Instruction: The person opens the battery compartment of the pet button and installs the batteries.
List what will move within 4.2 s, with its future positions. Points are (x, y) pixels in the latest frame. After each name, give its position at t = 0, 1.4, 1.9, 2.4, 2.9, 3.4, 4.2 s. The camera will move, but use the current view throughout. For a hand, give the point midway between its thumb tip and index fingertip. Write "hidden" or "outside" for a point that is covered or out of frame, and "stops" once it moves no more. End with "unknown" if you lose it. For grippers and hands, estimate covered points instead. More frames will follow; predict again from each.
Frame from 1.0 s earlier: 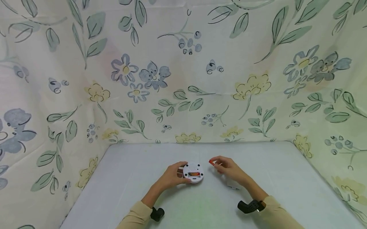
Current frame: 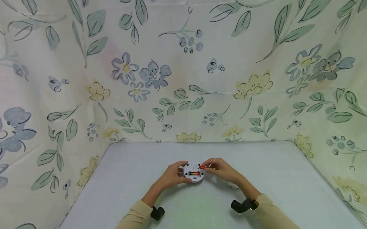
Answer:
red and orange battery: (203, 167) (194, 172) (192, 175) stops
right hand: (202, 169) (193, 175) (191, 177) (192, 177) (198, 173) (194, 177) (190, 180)

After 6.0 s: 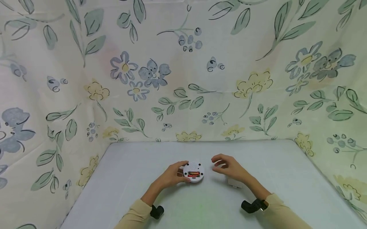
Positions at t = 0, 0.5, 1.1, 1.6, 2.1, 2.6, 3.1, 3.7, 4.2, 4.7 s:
white battery cover: (235, 183) (235, 183) (235, 183) (235, 183) (236, 182) (237, 181) (238, 177) (234, 174) (225, 170) (215, 169)
right hand: (213, 166) (227, 164) (233, 172) (235, 180) (234, 185) (236, 185) (237, 180) (234, 176) (225, 172) (214, 171)

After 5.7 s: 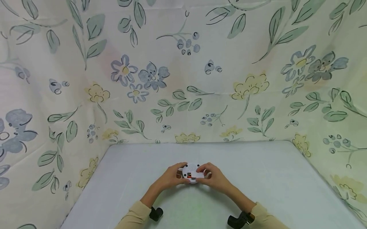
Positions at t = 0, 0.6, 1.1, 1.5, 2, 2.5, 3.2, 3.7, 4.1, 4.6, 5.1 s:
white and pink pet button: (193, 172) (193, 172) (194, 173) (194, 172) (193, 171) (195, 170) (196, 166) (197, 166) (196, 165) (196, 166) (199, 168)
white battery cover: (197, 174) (194, 175) (194, 174) (194, 174) (194, 173) (195, 172) (197, 168) (199, 167) (200, 166) hidden hidden
left hand: (188, 173) (188, 173) (189, 173) (189, 173) (189, 173) (189, 170) (193, 169) (194, 168) (196, 168) stops
right hand: (196, 177) (193, 178) (193, 175) (194, 171) (194, 170) (194, 168) (195, 166) (195, 166) (196, 164) (198, 164) (201, 168)

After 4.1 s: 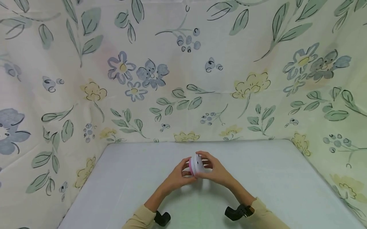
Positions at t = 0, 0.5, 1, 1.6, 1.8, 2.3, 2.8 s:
white and pink pet button: (196, 165) (196, 166) (199, 168) (200, 169) (200, 170) (200, 172) (199, 175)
right hand: (196, 164) (197, 164) (201, 168) (203, 170) (203, 171) (203, 173) (201, 176)

